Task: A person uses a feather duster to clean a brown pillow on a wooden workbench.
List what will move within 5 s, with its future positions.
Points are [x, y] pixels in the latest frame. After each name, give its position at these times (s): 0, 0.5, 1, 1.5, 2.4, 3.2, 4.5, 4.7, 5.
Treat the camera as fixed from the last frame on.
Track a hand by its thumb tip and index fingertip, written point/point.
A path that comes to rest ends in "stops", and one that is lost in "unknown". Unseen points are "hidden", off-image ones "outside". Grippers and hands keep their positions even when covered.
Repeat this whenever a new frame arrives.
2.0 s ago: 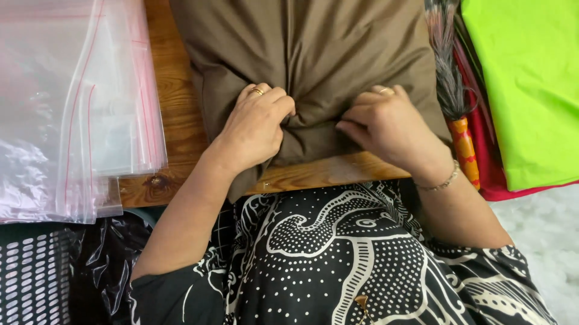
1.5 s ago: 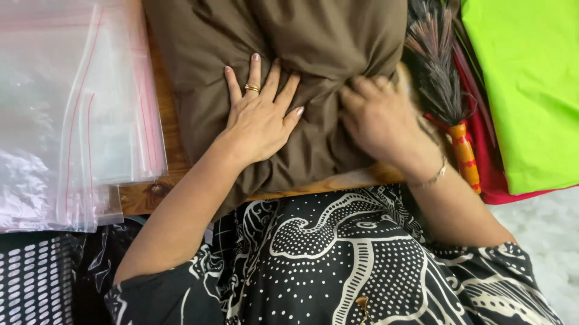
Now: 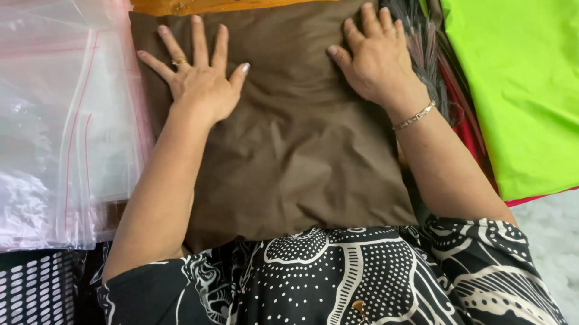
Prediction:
brown pillow: [280, 122] [288, 98] [275, 83] [264, 88] [267, 83] [272, 72] [307, 135] [305, 135] [290, 113]
feather duster with orange handle: [432, 81] [432, 81] [415, 64] [324, 109] [362, 82] [408, 64] [334, 58] [353, 69] [341, 89]
left hand: [248, 66]/[220, 28] [223, 31]/outside [283, 90]/[251, 46] [263, 118]/[214, 50] [271, 104]/[222, 45] [306, 124]/[315, 127] [327, 147]/[318, 104] [326, 141]/[305, 92] [300, 112]/[278, 82]
right hand: [330, 50]/[347, 19] [382, 17]/[394, 23] [427, 73]/[424, 67] [326, 111]/[309, 93] [358, 74]/[345, 52] [404, 54]/[399, 33] [335, 62]/[320, 50] [347, 60]/[332, 43] [351, 90]/[331, 69]

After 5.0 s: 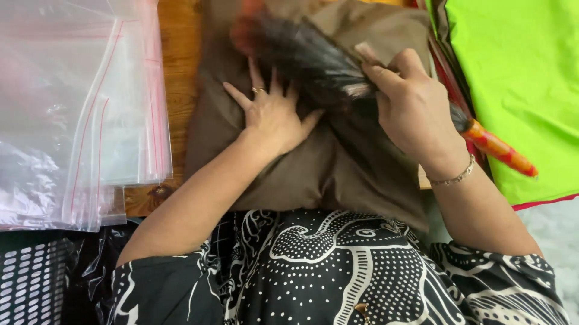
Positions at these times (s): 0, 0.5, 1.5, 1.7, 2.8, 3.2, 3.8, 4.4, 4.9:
brown pillow: [312, 108] [294, 73] [290, 73] [285, 75] [285, 74] [284, 75] [324, 109] stops
feather duster with orange handle: [380, 86] [424, 67] [356, 121] [384, 97] [386, 99] [348, 84] [382, 97] [366, 90] [376, 58]
left hand: [324, 108]/[302, 76] [316, 85]/[289, 45] [301, 89]/[259, 30] [307, 87]/[273, 32] [285, 76]/[264, 24] [301, 93]/[299, 92] [325, 98]/[294, 67] [316, 99]/[295, 59] [318, 97]/[284, 64]
right hand: [382, 89]/[364, 65] [420, 69]/[406, 54] [347, 115]/[330, 89] [389, 95]/[375, 70] [392, 103]/[376, 79] [352, 79]/[335, 58] [385, 90]/[371, 76] [359, 83]/[341, 71] [356, 58]/[340, 47]

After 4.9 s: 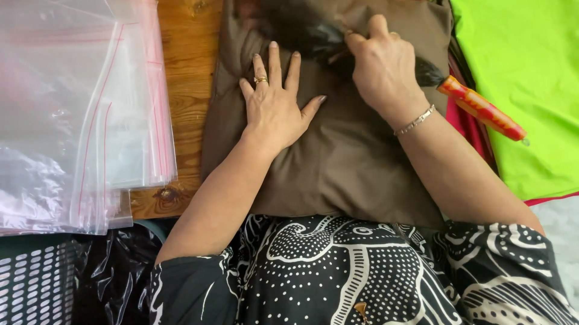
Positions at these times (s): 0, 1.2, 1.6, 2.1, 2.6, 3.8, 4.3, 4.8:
brown pillow: [330, 108] [322, 100] [320, 102] [324, 104] [316, 77] [305, 63] [284, 107] [282, 105]
feather duster with orange handle: [380, 56] [388, 91] [419, 98] [424, 101] [438, 43] [408, 98] [374, 115] [364, 97]
left hand: [322, 97]/[287, 64] [280, 55]/[245, 28] [303, 66]/[271, 25] [288, 67]/[243, 23] [214, 30]/[202, 35] [300, 111]/[288, 111] [285, 100]/[267, 69] [296, 93]/[268, 60]
right hand: [360, 57]/[344, 46] [392, 89]/[375, 73] [423, 90]/[412, 69] [400, 109]/[419, 98] [429, 49]/[438, 38] [413, 97]/[401, 78] [381, 111]/[362, 81] [364, 89]/[345, 64]

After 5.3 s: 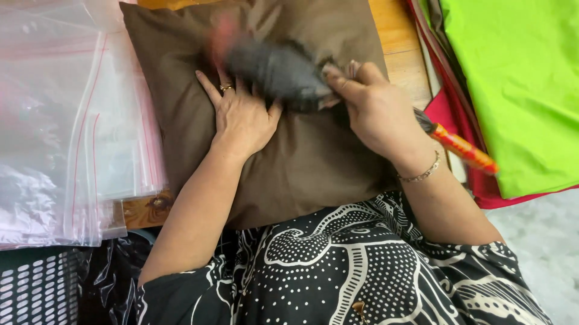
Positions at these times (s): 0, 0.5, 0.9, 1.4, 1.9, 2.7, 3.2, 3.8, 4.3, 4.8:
brown pillow: [271, 108] [270, 110] [271, 108] [271, 105] [272, 106] [273, 105] [278, 105] [290, 87] [297, 83] [293, 82]
feather duster with orange handle: [353, 97] [382, 78] [419, 60] [410, 70] [405, 72] [384, 75] [357, 75] [367, 88] [299, 80] [439, 58]
left hand: [284, 96]/[258, 73] [285, 94]/[257, 59] [285, 95]/[258, 59] [285, 95]/[258, 59] [285, 94]/[258, 59] [287, 97]/[261, 73] [287, 93]/[259, 60] [302, 60]/[271, 33] [216, 48]/[202, 24] [260, 44]/[235, 17]
right hand: [357, 87]/[338, 63] [373, 76]/[368, 56] [418, 64]/[409, 41] [410, 71]/[401, 52] [404, 74]/[392, 60] [379, 71]/[367, 43] [337, 76]/[369, 30] [406, 132]/[399, 106] [323, 131]/[331, 125] [437, 109]/[434, 75]

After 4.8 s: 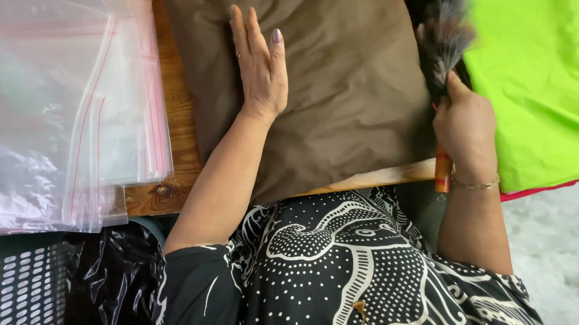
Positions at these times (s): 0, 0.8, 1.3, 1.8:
feather duster with orange handle: [443, 59] [409, 66] [398, 64] [384, 78]
left hand: [274, 37]/[249, 10] [289, 50]/[246, 5] [292, 49]/[262, 7] [326, 75]/[290, 27]
right hand: [440, 108]/[437, 76] [413, 119]/[407, 88] [419, 102]/[411, 80] [408, 111]/[401, 89]

